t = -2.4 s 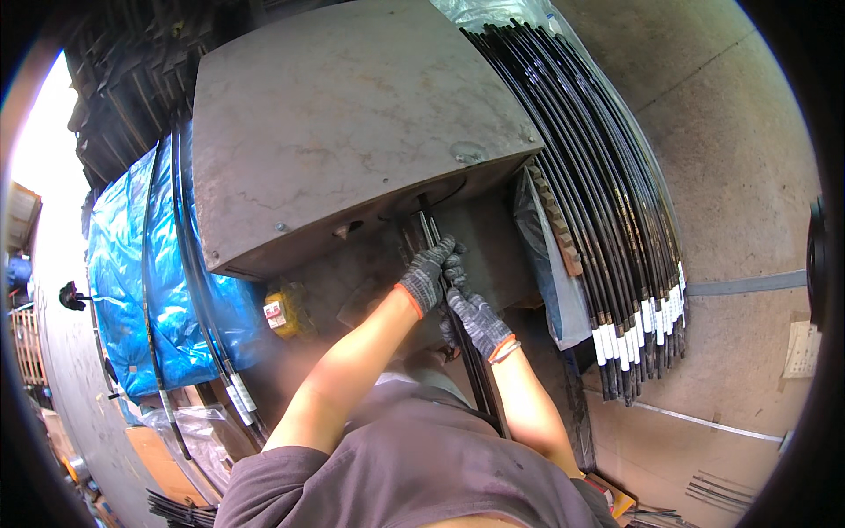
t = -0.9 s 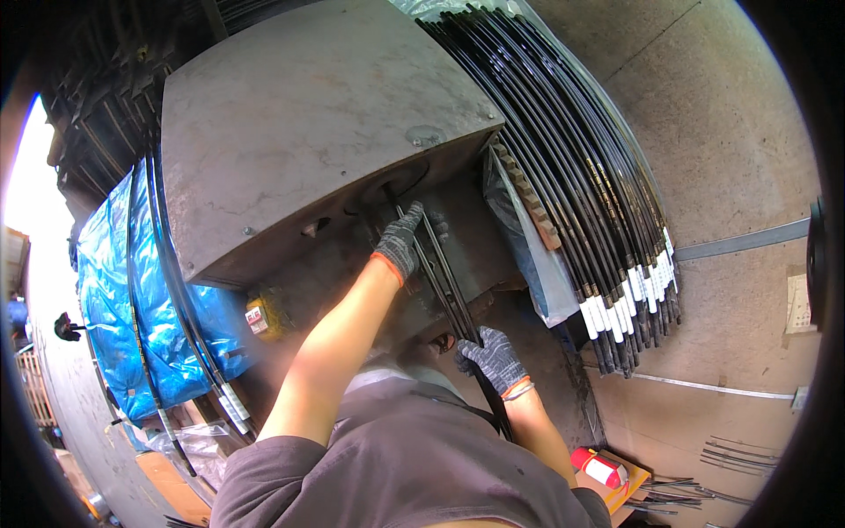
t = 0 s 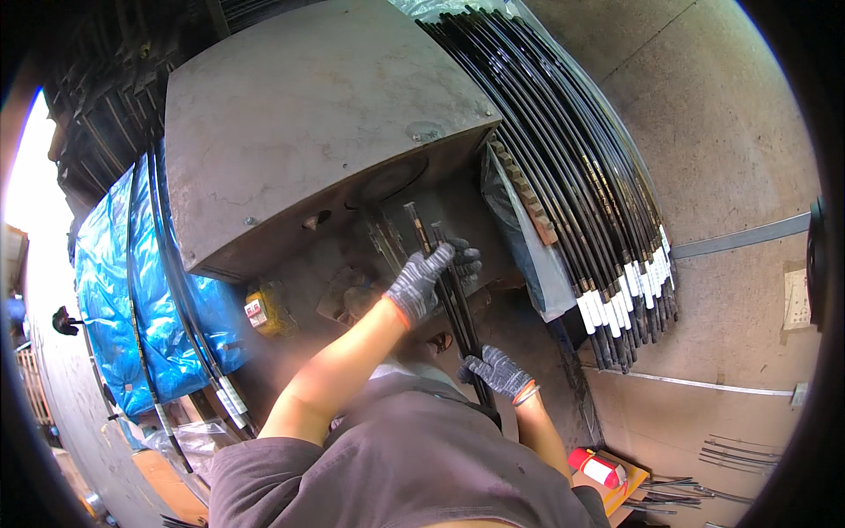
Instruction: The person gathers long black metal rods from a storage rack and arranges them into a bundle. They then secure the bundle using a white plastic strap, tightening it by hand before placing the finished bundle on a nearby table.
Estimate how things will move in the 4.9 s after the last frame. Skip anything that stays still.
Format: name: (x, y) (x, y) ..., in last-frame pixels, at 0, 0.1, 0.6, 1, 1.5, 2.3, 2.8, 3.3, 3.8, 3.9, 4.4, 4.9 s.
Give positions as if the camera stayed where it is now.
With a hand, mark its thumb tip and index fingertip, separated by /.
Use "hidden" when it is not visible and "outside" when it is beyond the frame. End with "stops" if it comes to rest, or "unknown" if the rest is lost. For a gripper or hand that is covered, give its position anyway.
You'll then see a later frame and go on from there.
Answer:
bundle of long black metal rods: (470, 350) (466, 351) (467, 349) (468, 348) (465, 314) (596, 157) hidden hidden hidden hidden hidden hidden
bundle of long black metal rods: (168, 271) (168, 271) (168, 271) (168, 271) (168, 271) (168, 271) (168, 271) (166, 289) (159, 294) (157, 296) (532, 101) (671, 443)
left hand: (450, 246)/(462, 245) (463, 259)/(477, 254) (479, 274)/(485, 272) (480, 273)/(483, 273) (383, 151)/(397, 157) (335, 295)/(330, 276) (171, 378)/(147, 393) (210, 385)/(204, 379) (247, 382)/(202, 371) (237, 385)/(209, 373) (338, 314)/(330, 279) (524, 350)/(565, 329)
right hand: (466, 364)/(464, 366) (462, 363)/(458, 367) (462, 363)/(453, 358) (459, 366)/(454, 356) (544, 423)/(550, 421) (617, 248)/(640, 231) (621, 259)/(647, 247) (615, 279)/(636, 273) (586, 257)/(609, 244) (585, 265)/(606, 251) (510, 329)/(531, 291) (641, 416)/(632, 422)

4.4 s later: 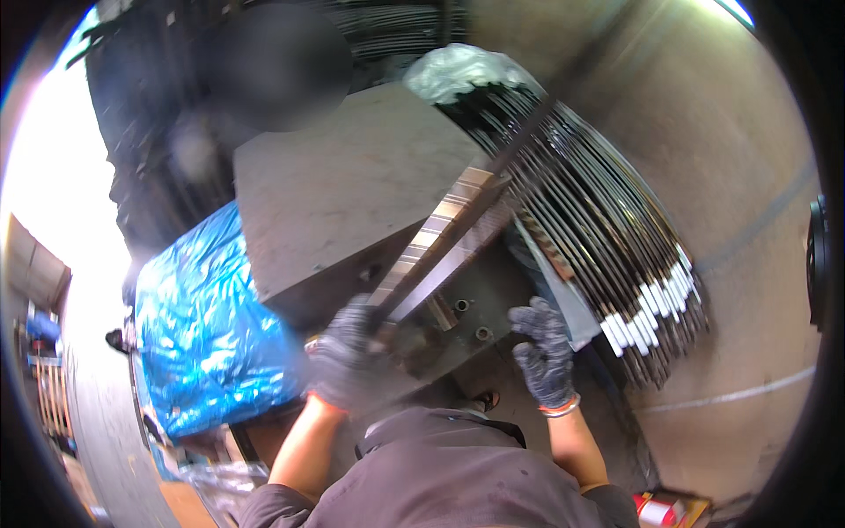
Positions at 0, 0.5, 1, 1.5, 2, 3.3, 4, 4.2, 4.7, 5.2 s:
bundle of long black metal rods: (508, 156) (703, 424) (628, 493) (641, 445) (640, 416) (622, 437) (550, 376) (536, 371) (487, 397) (480, 399)
left hand: (381, 336)/(374, 305) (542, 361)/(574, 336) (467, 342)/(485, 306) (470, 342)/(486, 305) (455, 349)/(468, 311) (562, 342)/(565, 316) (505, 259)/(507, 270) (493, 256)/(498, 265) (410, 271)/(424, 285) (439, 290)/(430, 301)
right hand: (524, 341)/(539, 308) (677, 419)/(669, 427) outside (621, 479)/(626, 478) (627, 440)/(627, 439) (584, 485)/(590, 477) (555, 425)/(564, 418) (538, 395)/(544, 392) (512, 426)/(516, 429) (500, 412)/(505, 417)

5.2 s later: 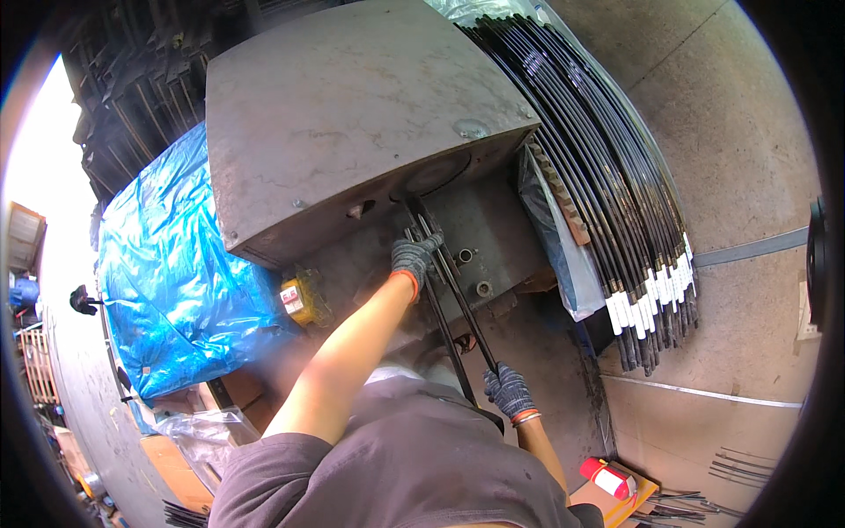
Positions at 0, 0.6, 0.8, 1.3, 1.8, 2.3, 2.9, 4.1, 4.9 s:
left hand: (443, 233)/(430, 243) (439, 230)/(431, 241) (439, 231)/(432, 241) (436, 231)/(431, 241) (435, 230)/(432, 241) (434, 227)/(431, 241) (434, 229)/(431, 241) (410, 219)/(414, 234) (439, 233)/(433, 242)
right hand: (489, 372)/(493, 377) (462, 305)/(459, 308) (463, 307)/(461, 307) (460, 299)/(458, 300) (458, 297)/(459, 300) (456, 295)/(458, 295) (458, 290)/(453, 293) (458, 336)/(454, 337) (461, 295)/(462, 298)

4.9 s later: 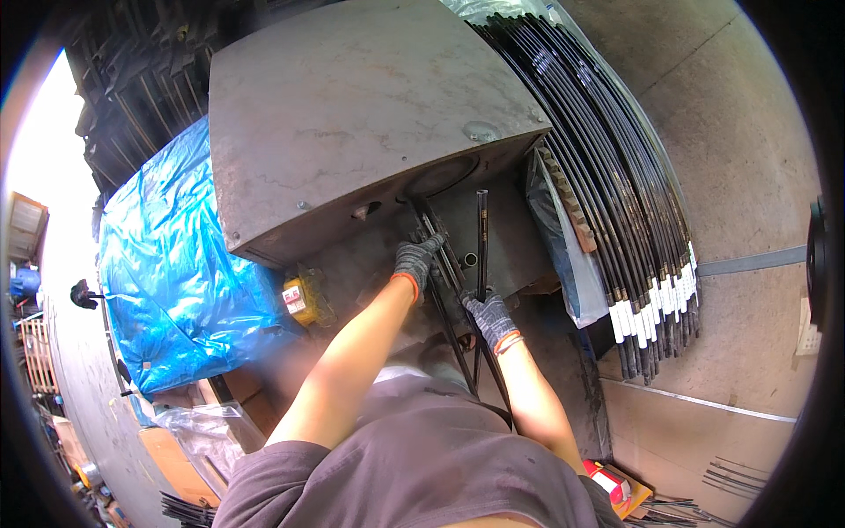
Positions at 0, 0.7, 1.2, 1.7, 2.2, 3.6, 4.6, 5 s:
bundle of long black metal rods: (478, 363) (475, 363) (474, 365) (475, 366) (477, 365) (501, 378) (487, 366) (481, 367)
left hand: (442, 235)/(436, 244) (440, 234)/(438, 242) (441, 233)/(440, 244) (438, 232)/(439, 244) (440, 231)/(440, 242) (422, 211)/(424, 228) (449, 245)/(438, 247) (441, 243)/(428, 250)
right hand: (463, 297)/(464, 300) (458, 295)/(459, 295) (457, 291)/(458, 293) (457, 288)/(460, 290) (458, 288)/(459, 289) (484, 335)/(481, 335) (465, 311)/(469, 302) (463, 303)/(466, 299)

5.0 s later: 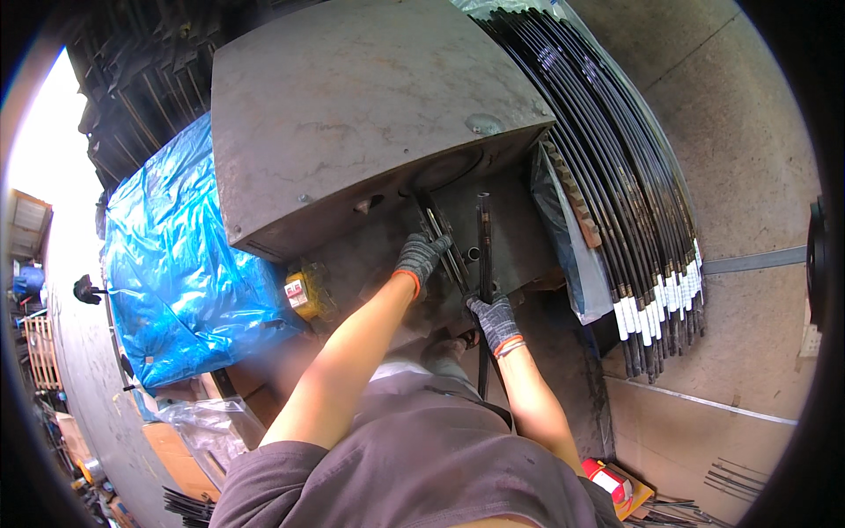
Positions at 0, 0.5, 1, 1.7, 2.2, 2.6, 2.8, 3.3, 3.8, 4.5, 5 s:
bundle of long black metal rods: (486, 363) (486, 367) (483, 361) (483, 362) (484, 360) (485, 360) (487, 362) (485, 364) (467, 364) (453, 366) (439, 373)
left hand: (449, 238)/(436, 245) (452, 237)/(441, 242) (453, 236)/(440, 240) (450, 235)/(439, 237) (452, 234)/(443, 238) (448, 233)/(439, 240) (454, 233)/(442, 242) (441, 242)/(449, 236) (440, 251)/(452, 251) (418, 231)/(430, 230) (402, 261)/(418, 265)
right hand: (470, 299)/(473, 295) (470, 297)/(475, 296) (470, 293)/(474, 291) (468, 289)/(471, 289) (468, 290)/(471, 291) (465, 291)/(468, 288) (467, 292)/(471, 287) (465, 332)/(460, 326) (461, 362)/(450, 357) (444, 341)/(437, 352) (432, 355)/(429, 361)

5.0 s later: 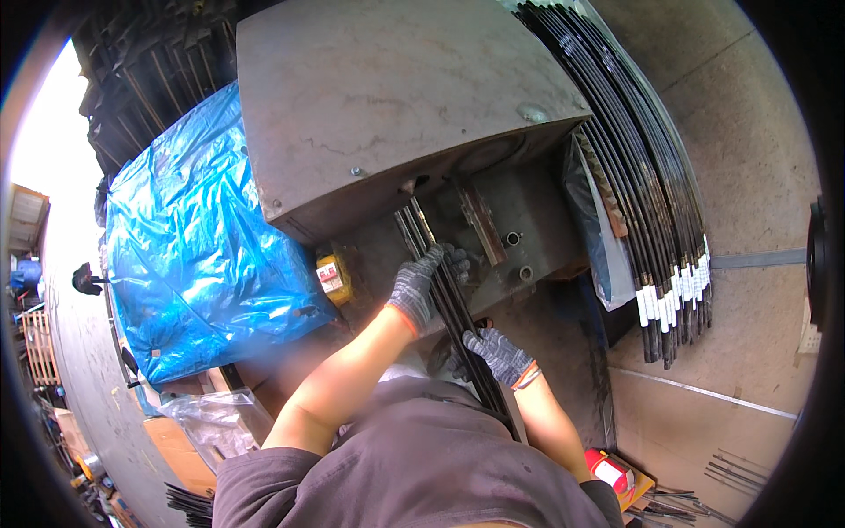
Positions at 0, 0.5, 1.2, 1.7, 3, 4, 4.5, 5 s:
bundle of long black metal rods: (475, 359) (473, 356) (476, 361) (478, 357) (481, 358) (528, 346) (530, 338) (531, 339)
left hand: (438, 245)/(453, 249) (438, 236)/(443, 243) (441, 239)/(453, 241) (445, 236)/(453, 244) (447, 223)/(455, 231) (509, 231)/(513, 236) (506, 220)/(508, 225) (506, 217)/(510, 224)
right hand: (465, 341)/(460, 348) (461, 329)/(456, 346) (468, 345)/(462, 356) (467, 336)/(463, 351) (475, 347)/(472, 362) (524, 304)/(516, 303) (529, 292)/(527, 303) (528, 291)/(534, 301)

